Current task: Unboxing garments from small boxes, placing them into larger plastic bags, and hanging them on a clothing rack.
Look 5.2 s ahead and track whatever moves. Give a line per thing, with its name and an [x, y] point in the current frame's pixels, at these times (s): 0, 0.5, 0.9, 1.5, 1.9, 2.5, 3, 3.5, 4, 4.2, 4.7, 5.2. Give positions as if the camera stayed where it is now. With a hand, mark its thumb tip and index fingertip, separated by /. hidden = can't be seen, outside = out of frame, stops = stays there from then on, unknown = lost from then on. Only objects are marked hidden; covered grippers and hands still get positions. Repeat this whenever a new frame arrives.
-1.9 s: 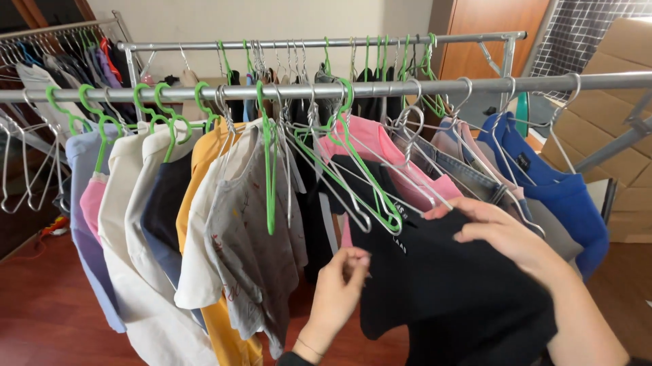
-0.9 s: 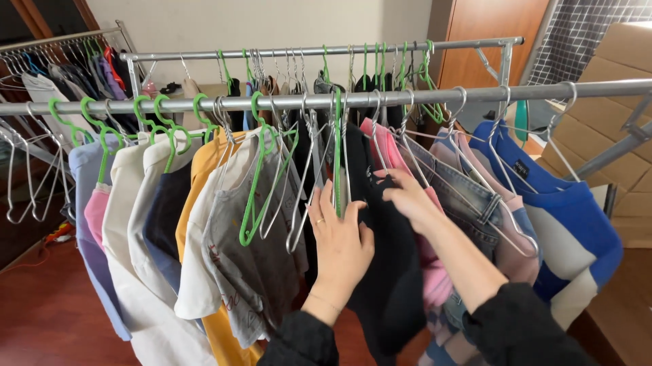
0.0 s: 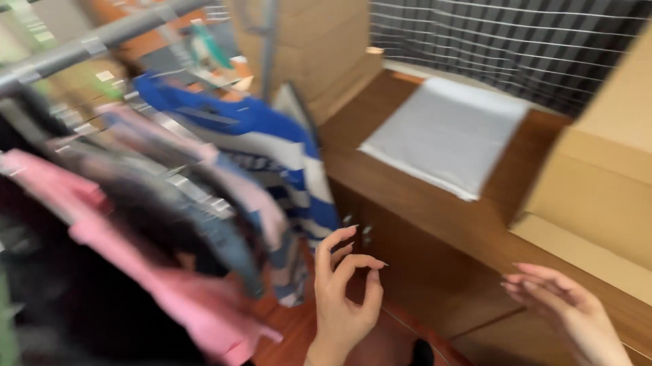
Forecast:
brown cardboard mailer box: [601, 193] [601, 193] [601, 193] [636, 192] [635, 188] [590, 267] [626, 236] outside outside outside outside outside
left hand: [371, 271]/[381, 268] [509, 189]/[521, 183] [563, 155]/[568, 143] [612, 92]/[594, 79] [577, 100]/[581, 107] [441, 252]/[445, 248] [512, 235]/[494, 223] [529, 159]/[537, 145] [606, 115]/[587, 93] [608, 115]/[584, 89] outside [605, 124]/[580, 90]
right hand: [527, 287]/[514, 270] outside outside outside outside unknown

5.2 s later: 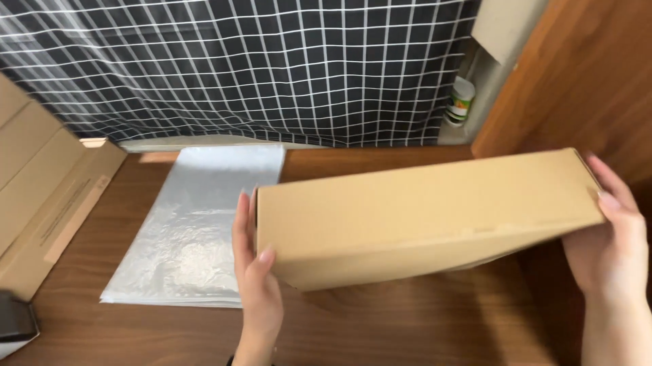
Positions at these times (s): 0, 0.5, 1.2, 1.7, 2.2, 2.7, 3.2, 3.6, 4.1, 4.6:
brown cardboard mailer box: [423, 219] [421, 312] outside outside outside outside outside outside stops
left hand: [272, 249]/[246, 198] [256, 350]/[274, 304] outside outside outside outside outside outside outside outside
right hand: [602, 197]/[586, 158] outside outside unknown

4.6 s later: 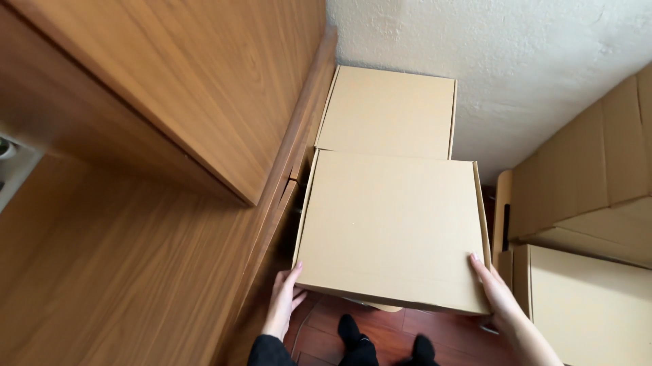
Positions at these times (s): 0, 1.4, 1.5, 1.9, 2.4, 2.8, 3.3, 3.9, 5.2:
brown cardboard mailer box: [392, 229] [151, 339] [139, 328] [97, 291] [55, 269] [48, 264] [37, 273] outside [63, 232]
clear plastic zip bag: hidden hidden hidden hidden hidden hidden hidden [55, 255] [6, 270]
folded light grey garment: hidden hidden hidden hidden hidden hidden hidden [55, 250] [14, 262]
left hand: [298, 265]/[299, 270] outside outside outside outside outside outside outside outside
right hand: [471, 253]/[470, 257] [240, 282]/[245, 280] [220, 266]/[234, 258] [155, 230]/[185, 227] [104, 201]/[136, 206] [85, 194]/[112, 198] [95, 180]/[112, 202] [149, 200]/[142, 197] [14, 221]/[28, 193]

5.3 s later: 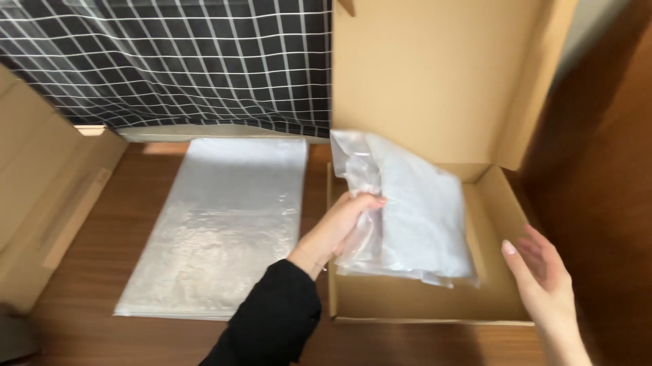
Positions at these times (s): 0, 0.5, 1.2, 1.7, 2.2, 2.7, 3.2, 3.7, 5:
clear plastic zip bag: [402, 211] [213, 216] [219, 250] [238, 263] [239, 265] [230, 260] [225, 244] [223, 199] [242, 224]
folded light grey garment: [413, 213] [228, 219] [232, 249] [250, 263] [253, 264] [245, 259] [236, 242] [232, 177] [245, 179]
left hand: [379, 201]/[381, 200] [144, 216]/[151, 215] [134, 241]/[140, 239] [139, 285]/[131, 290] [134, 302]/[123, 315] [188, 320]/[174, 257] [139, 274]/[154, 250] [154, 156]/[128, 136] [286, 302]/[287, 305]
right hand: [506, 247]/[521, 227] [318, 231]/[321, 216] [266, 242]/[273, 232] [301, 295]/[313, 285] [298, 315]/[312, 316] [273, 285]/[285, 295] [276, 246]/[271, 249] [286, 138]/[285, 137] [304, 308]/[300, 308]

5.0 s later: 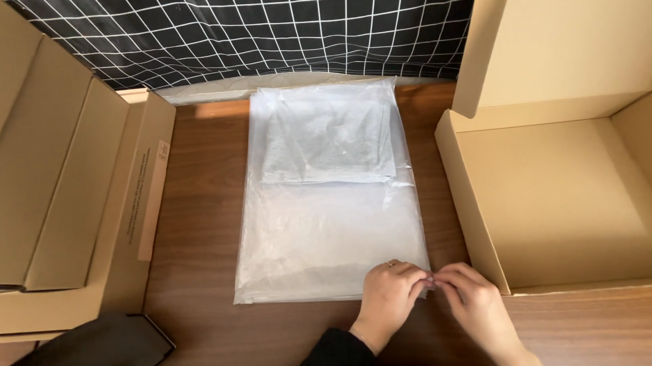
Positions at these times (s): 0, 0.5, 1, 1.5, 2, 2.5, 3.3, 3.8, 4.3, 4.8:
clear plastic zip bag: [331, 193] [333, 191] [335, 191] [339, 191] [338, 190] [336, 189] [361, 171] [346, 178] [341, 174] [353, 195]
folded light grey garment: [329, 140] [329, 140] [329, 140] [329, 140] [329, 140] [329, 140] [347, 169] [338, 303] outside [351, 218]
left hand: [426, 279]/[428, 282] [353, 269]/[357, 265] [230, 277]/[230, 275] [323, 277]/[319, 280] [319, 277]/[317, 274] [354, 187]/[353, 199] [348, 192]/[343, 189] outside/[339, 362] outside [306, 244]/[306, 225]
right hand: [442, 282]/[436, 282] [447, 280]/[443, 285] [445, 271]/[441, 276] [444, 273]/[444, 277] [368, 271]/[373, 271] [377, 252]/[373, 253] [339, 121]/[345, 112] [343, 147]/[338, 106] [350, 140]/[345, 108] [408, 157]/[363, 187]

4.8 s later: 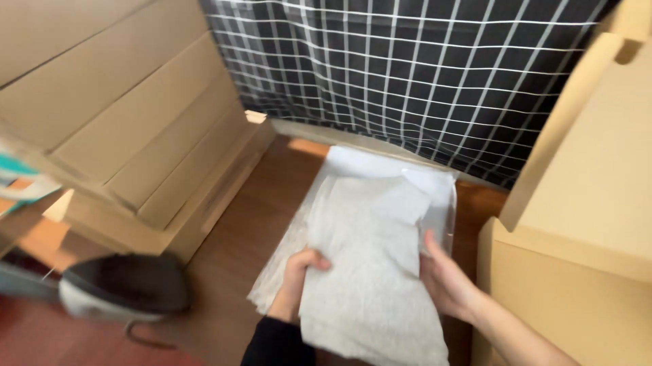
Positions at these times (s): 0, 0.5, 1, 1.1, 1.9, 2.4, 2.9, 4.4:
clear plastic zip bag: [306, 239] [306, 239] [306, 239] [306, 239] [306, 239] [306, 239] [338, 237] [344, 238]
folded light grey garment: [369, 266] [366, 248] [373, 241] stops
left hand: [322, 267]/[330, 253] [328, 213]/[324, 195] [375, 184]/[375, 163] [372, 183]/[373, 163] [319, 212]/[318, 193] [280, 272]/[279, 255] [267, 293]/[262, 306] [256, 272]/[255, 284]
right hand: [431, 230]/[388, 242] [400, 225]/[418, 211] [395, 193]/[401, 177] [403, 191]/[411, 176] [438, 289]/[443, 268] [408, 344]/[407, 325] [265, 306]/[268, 298] [360, 330]/[366, 335]

